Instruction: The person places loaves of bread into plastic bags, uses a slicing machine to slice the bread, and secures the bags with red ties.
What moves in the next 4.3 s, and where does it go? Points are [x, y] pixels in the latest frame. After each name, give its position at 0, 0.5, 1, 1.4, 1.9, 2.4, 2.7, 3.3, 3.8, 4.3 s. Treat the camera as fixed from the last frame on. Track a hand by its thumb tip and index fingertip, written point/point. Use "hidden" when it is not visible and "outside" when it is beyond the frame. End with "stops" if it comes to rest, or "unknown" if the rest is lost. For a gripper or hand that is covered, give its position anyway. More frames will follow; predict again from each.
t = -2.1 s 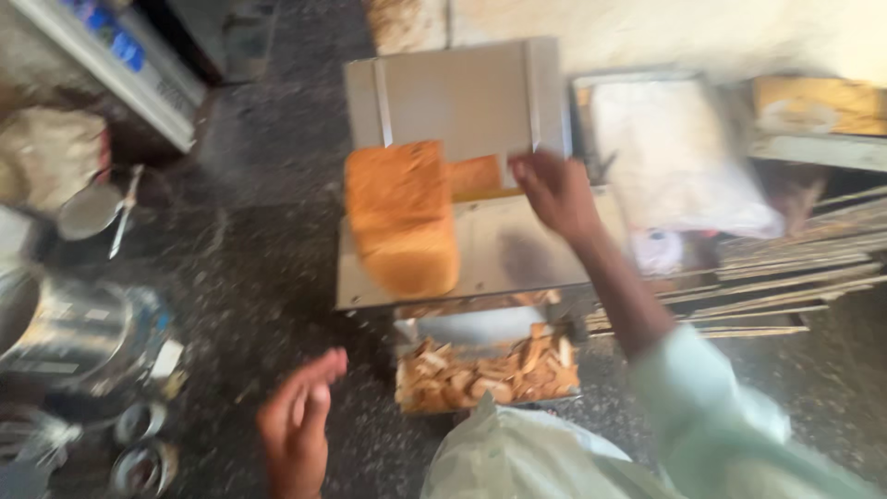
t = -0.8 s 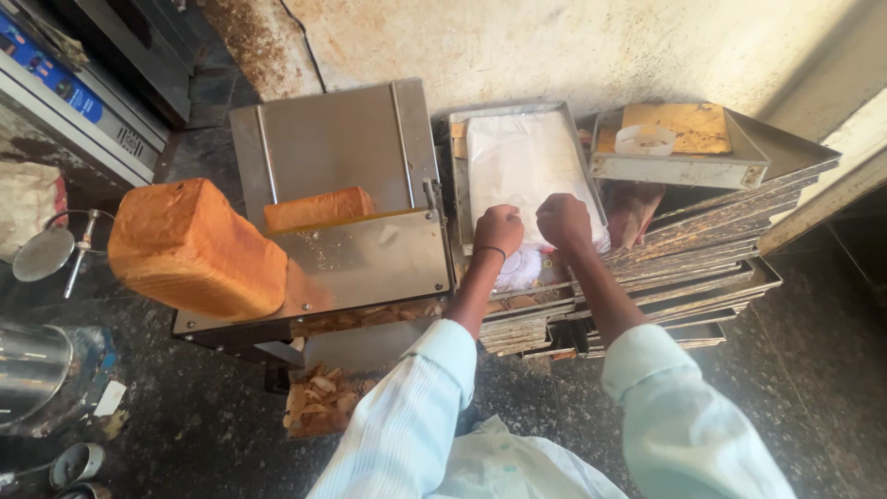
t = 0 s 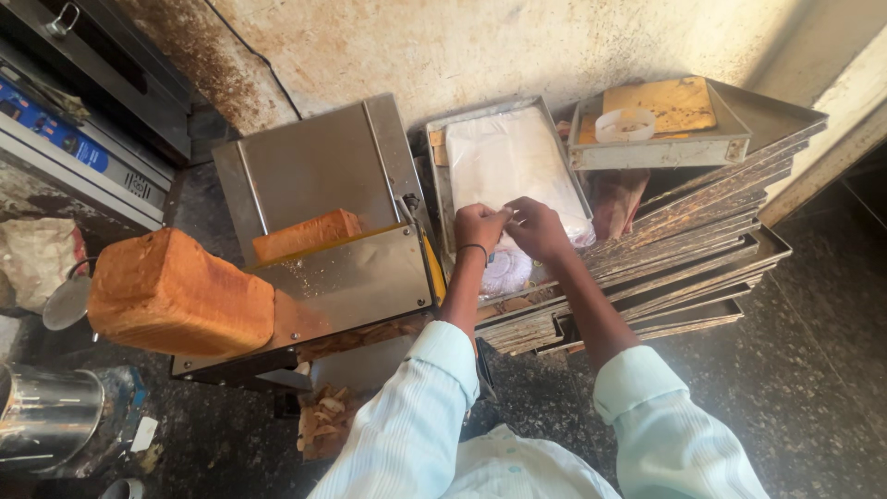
clear plastic bag: [510, 173] [511, 178] [497, 192] [470, 197] [416, 211] [352, 224] [388, 230] [244, 322] [188, 417] [234, 234]
clear plastic bag: hidden hidden hidden [534, 183] [570, 155] [542, 148] [501, 170] [362, 245] stops
left hand: [504, 213]/[498, 223] [477, 211]/[483, 220] [445, 213]/[449, 227] [363, 185]/[361, 199] [305, 200]/[315, 201] [185, 232]/[200, 231] [206, 236]/[223, 235] [204, 394]/[217, 403] outside [104, 266]/[121, 273]
right hand: [508, 223]/[509, 208] [511, 220]/[503, 201] [492, 224]/[477, 218] [539, 162]/[537, 153] [544, 177]/[551, 170] [503, 181]/[540, 145] [366, 237]/[344, 225] outside [79, 365]/[109, 349] [182, 234]/[185, 250]

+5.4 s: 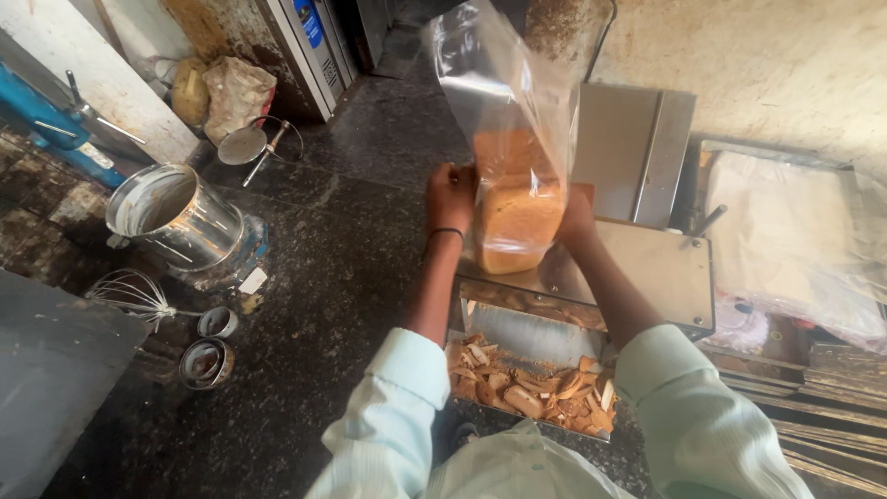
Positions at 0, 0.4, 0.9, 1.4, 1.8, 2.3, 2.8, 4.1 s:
loaf of bread: [518, 198] [503, 198] [494, 261] [436, 415] [271, 496] outside outside hidden
clear plastic bag: [510, 139] [507, 152] [493, 253] [444, 404] outside outside outside hidden
left hand: [463, 169]/[464, 177] [447, 153]/[484, 144] [431, 225]/[460, 231] [346, 366]/[356, 394] outside outside unknown
right hand: [537, 202]/[541, 188] [573, 201]/[560, 166] [537, 299]/[512, 313] [448, 410]/[415, 375] [197, 432]/[160, 443] outside unknown

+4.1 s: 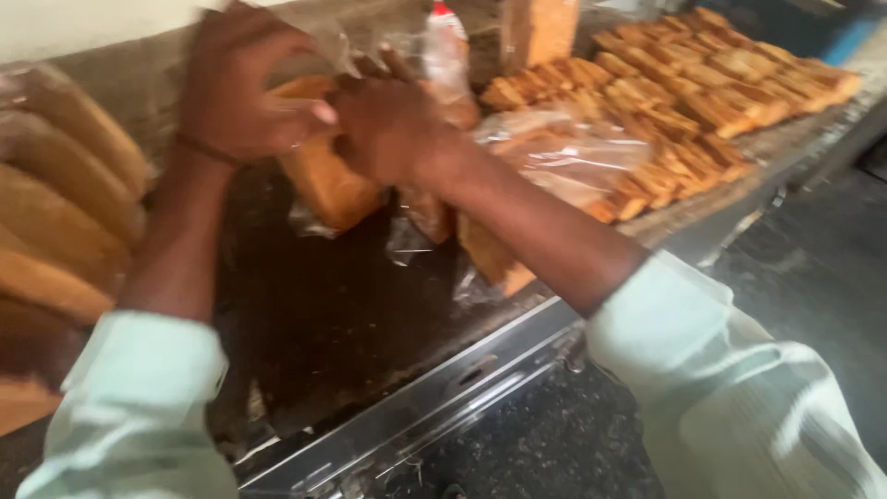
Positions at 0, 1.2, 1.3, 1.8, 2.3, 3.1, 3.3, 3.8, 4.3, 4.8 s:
left hand: [331, 107]/[302, 61] outside outside outside outside outside outside outside outside outside
right hand: [338, 149]/[336, 100] outside outside outside outside outside outside outside outside outside

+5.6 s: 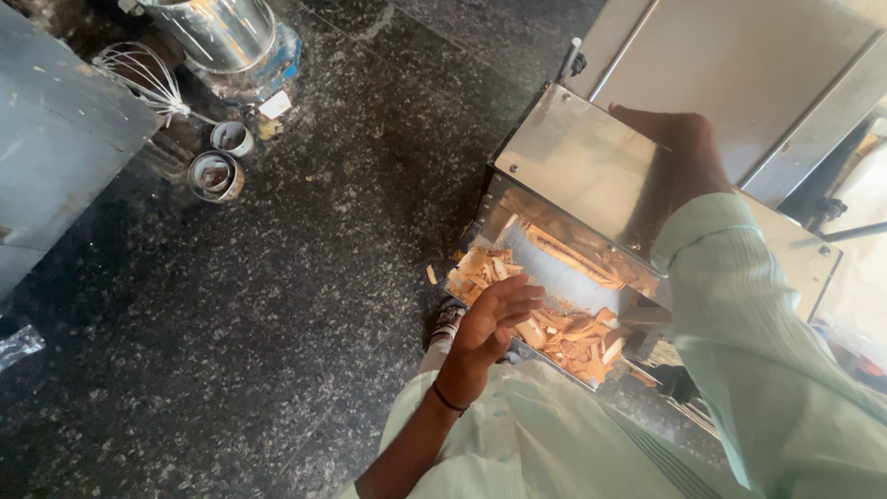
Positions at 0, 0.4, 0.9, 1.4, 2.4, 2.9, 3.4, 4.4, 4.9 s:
loaf of bread: [571, 256] [571, 260] [569, 255] [568, 273] [562, 278] [562, 277] [562, 273] [552, 277] [559, 280]
left hand: [504, 330]/[525, 277] [511, 332]/[529, 280] [540, 285]/[541, 262] [539, 249]/[535, 239] [537, 247]/[512, 229] [539, 253]/[524, 236] [535, 253]/[522, 236] [534, 236]/[526, 238] [547, 254]/[538, 240]
right hand: [619, 105]/[629, 128] [619, 105]/[628, 130] [671, 266]/[636, 289] [609, 283]/[617, 285] [604, 282]/[608, 292] [601, 285]/[603, 296] [602, 285]/[609, 281] [597, 272]/[617, 288] [589, 280]/[606, 290]

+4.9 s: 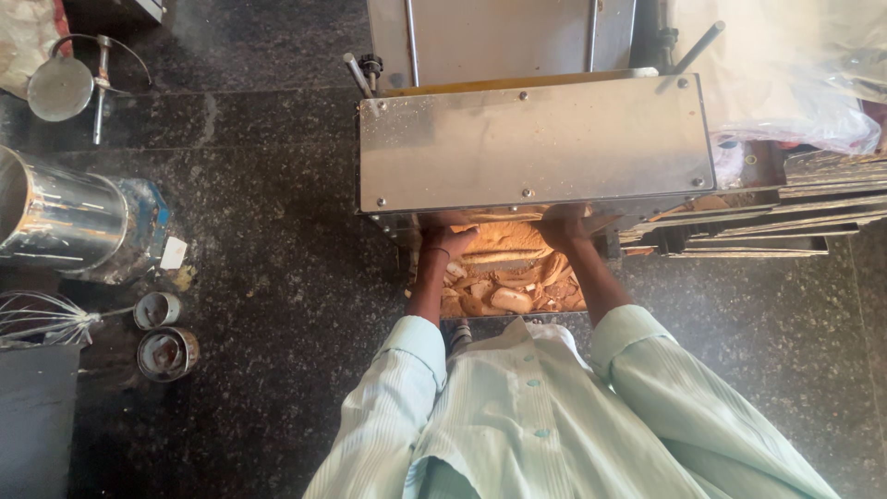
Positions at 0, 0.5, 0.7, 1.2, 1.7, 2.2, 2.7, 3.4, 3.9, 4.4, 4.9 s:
loaf of bread: [504, 241] [503, 245] [505, 256] [517, 274] [472, 111] [507, 72] stops
clear plastic bag: [843, 58] [843, 58] [843, 58] [843, 58] [843, 58] [843, 58] [880, 60] [758, 222] [789, 278] [527, 352] [383, 267]
left hand: [478, 229]/[463, 221] [481, 244]/[455, 222] [486, 256]/[453, 232] [484, 293]/[474, 282] [500, 116]/[459, 45] [504, 108]/[448, 28] [572, 263]/[541, 223] [725, 239]/[700, 264] outside [614, 339]/[617, 352] [417, 89]/[420, 73]
right hand: [529, 222]/[549, 219] [539, 227]/[549, 229] [533, 241]/[539, 238] [554, 263]/[549, 268] [528, 135]/[515, 129] [741, 168]/[725, 159] [844, 95]/[845, 104] [773, 223]/[801, 207] [845, 304]/[813, 233] [835, 268]/[763, 186] [633, 119]/[594, 169]

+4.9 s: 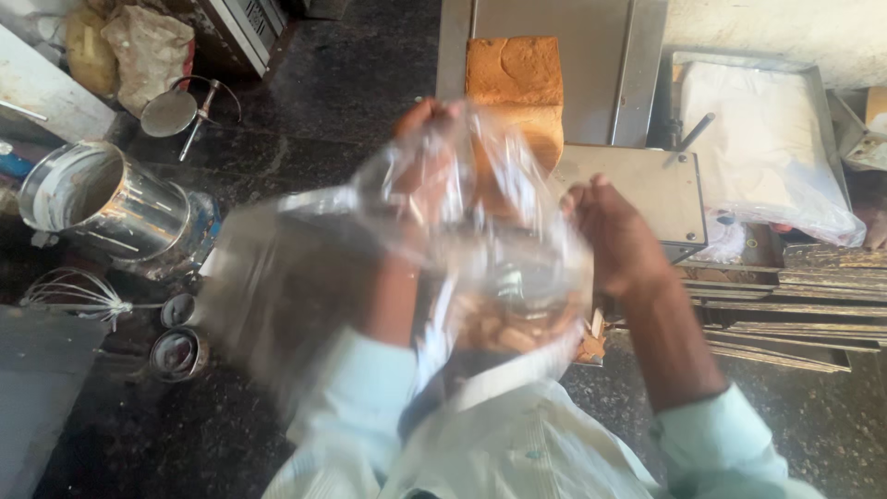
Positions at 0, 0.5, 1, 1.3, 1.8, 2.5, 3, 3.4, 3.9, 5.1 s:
loaf of bread: [514, 118] [514, 118] [514, 118] [515, 118] [523, 240] [366, 378] outside outside hidden hidden
clear plastic bag: [402, 270] [504, 45] [538, 79] [527, 88] [523, 231] [351, 389] outside outside hidden hidden
left hand: [453, 134]/[457, 126] [459, 72]/[466, 77] [470, 122]/[466, 130] [452, 90]/[462, 66] [472, 188]/[484, 191] [236, 431]/[254, 437] outside unknown
right hand: [607, 178]/[574, 209] [567, 65]/[548, 64] [541, 143]/[546, 125] [595, 121]/[555, 107] [519, 242]/[492, 240] [340, 376]/[327, 394] outside outside unknown

